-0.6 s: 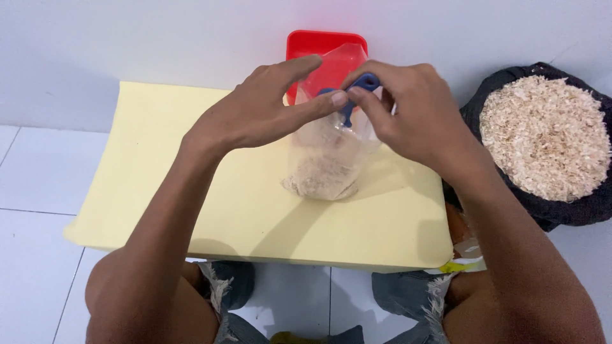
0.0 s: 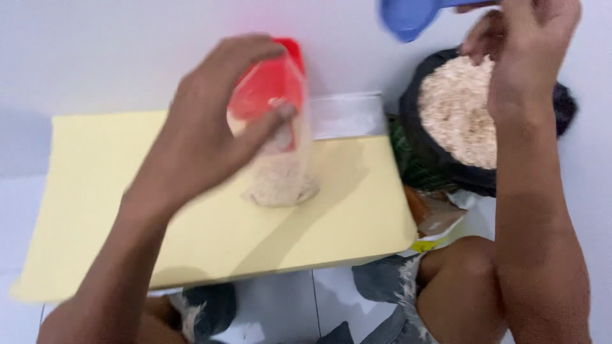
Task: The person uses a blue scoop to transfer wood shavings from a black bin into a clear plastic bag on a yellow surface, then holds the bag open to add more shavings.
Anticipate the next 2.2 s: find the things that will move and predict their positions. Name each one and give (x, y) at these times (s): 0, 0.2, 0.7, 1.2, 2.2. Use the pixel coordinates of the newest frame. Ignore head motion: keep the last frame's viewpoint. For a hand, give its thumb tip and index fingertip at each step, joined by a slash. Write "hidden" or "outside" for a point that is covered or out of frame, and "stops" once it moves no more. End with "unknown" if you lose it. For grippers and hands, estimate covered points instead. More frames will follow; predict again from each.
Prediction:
blue plastic scoop: (427, 10) (526, 48) (570, 82) (539, 106) (550, 103)
left hand: (291, 104)/(289, 51) (454, 214)/(476, 138) (455, 225)/(477, 161) (450, 229)/(481, 167) (444, 224)/(479, 166)
right hand: outside (575, 39)/(561, 42) (599, 76)/(581, 75) (566, 95)/(546, 103) (592, 111)/(582, 107)

